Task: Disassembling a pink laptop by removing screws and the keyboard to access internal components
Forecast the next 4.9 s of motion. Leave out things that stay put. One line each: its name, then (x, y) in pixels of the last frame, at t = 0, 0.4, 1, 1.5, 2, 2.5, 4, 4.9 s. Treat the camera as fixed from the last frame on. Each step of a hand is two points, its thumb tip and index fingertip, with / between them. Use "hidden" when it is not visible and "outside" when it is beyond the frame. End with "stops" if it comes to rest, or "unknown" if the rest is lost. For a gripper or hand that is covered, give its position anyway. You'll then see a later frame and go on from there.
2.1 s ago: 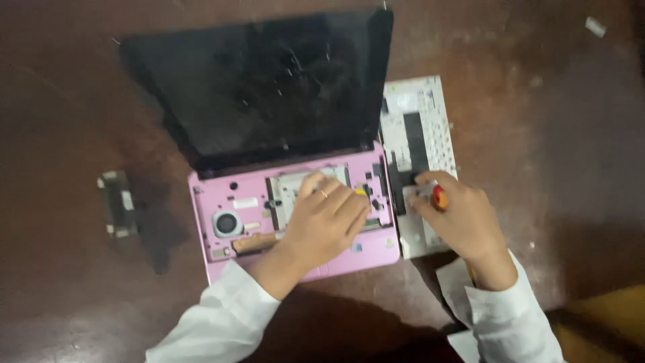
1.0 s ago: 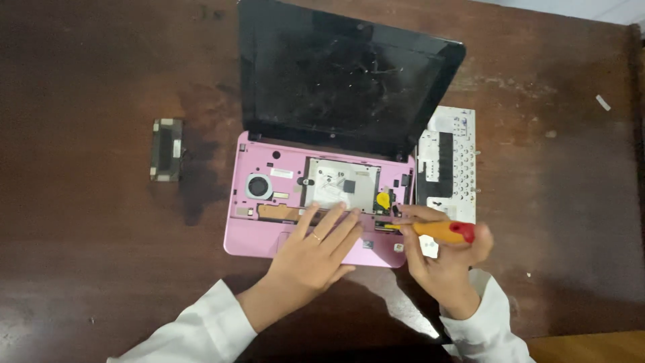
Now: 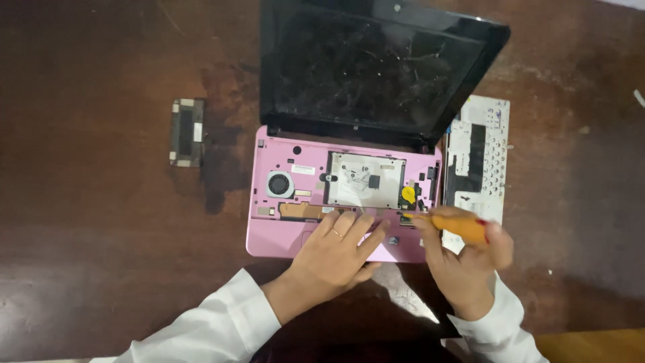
orange screwdriver with red cap: (456, 225) (438, 237) (445, 228) (438, 215) (444, 232) (461, 214) (457, 219) (463, 210)
right hand: (421, 220)/(479, 235) (420, 228)/(419, 226) (439, 227)/(417, 217) (427, 236)/(444, 223) (451, 249)/(440, 257) (489, 221)/(468, 219) (473, 241)/(453, 210) (471, 221)/(451, 208)

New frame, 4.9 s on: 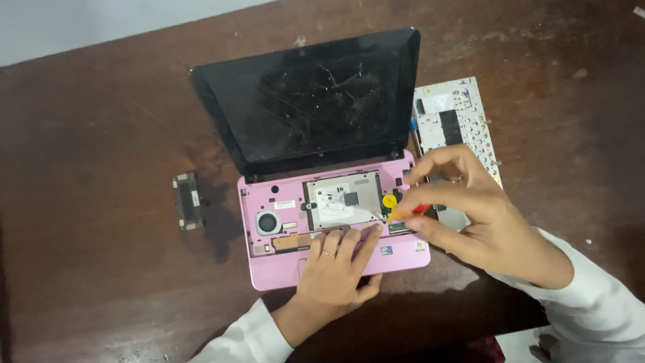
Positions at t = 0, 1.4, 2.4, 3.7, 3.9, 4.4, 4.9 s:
orange screwdriver with red cap: (405, 212) (422, 218) (410, 233) (424, 232) (410, 225) (412, 220) (446, 213)
left hand: (379, 274)/(378, 228) (381, 226)/(376, 220) (382, 228)/(376, 222) (384, 227)/(378, 221) (383, 227)/(377, 222) (385, 227)/(378, 220) (379, 219)/(380, 220)
right hand: (414, 221)/(396, 212) (435, 242)/(428, 235) (422, 249)/(389, 223) (433, 247)/(399, 227) (442, 238)/(428, 256) (459, 230)/(469, 269) (470, 228)/(462, 254)

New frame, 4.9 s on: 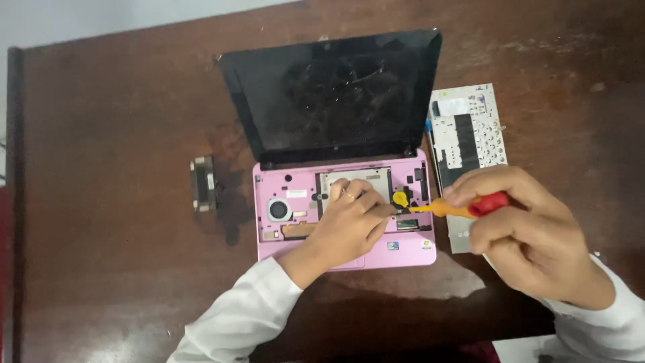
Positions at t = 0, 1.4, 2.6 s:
orange screwdriver with red cap: (459, 208) (378, 277) (376, 274)
left hand: (389, 216)/(389, 217) (367, 300)/(363, 289) (372, 290)/(356, 280)
right hand: (482, 223)/(472, 248) (374, 289)/(367, 284) (472, 190)/(466, 189)

